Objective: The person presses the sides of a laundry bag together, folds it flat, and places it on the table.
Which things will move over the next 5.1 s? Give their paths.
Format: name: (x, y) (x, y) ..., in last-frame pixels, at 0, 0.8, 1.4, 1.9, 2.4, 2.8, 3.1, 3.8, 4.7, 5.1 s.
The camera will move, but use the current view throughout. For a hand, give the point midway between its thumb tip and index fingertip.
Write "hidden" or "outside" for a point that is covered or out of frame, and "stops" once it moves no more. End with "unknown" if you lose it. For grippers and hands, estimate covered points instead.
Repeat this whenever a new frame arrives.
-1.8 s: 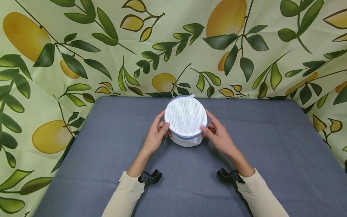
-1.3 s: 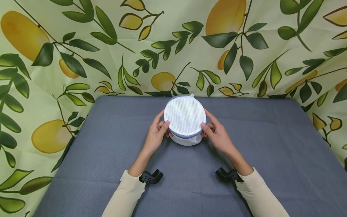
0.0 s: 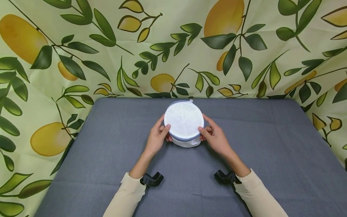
left hand: (169, 119) (170, 123) (171, 124) (173, 126) (171, 126) (171, 126) (170, 125) (181, 130) stops
right hand: (203, 122) (202, 124) (202, 126) (202, 128) (202, 128) (202, 128) (202, 128) (191, 131) stops

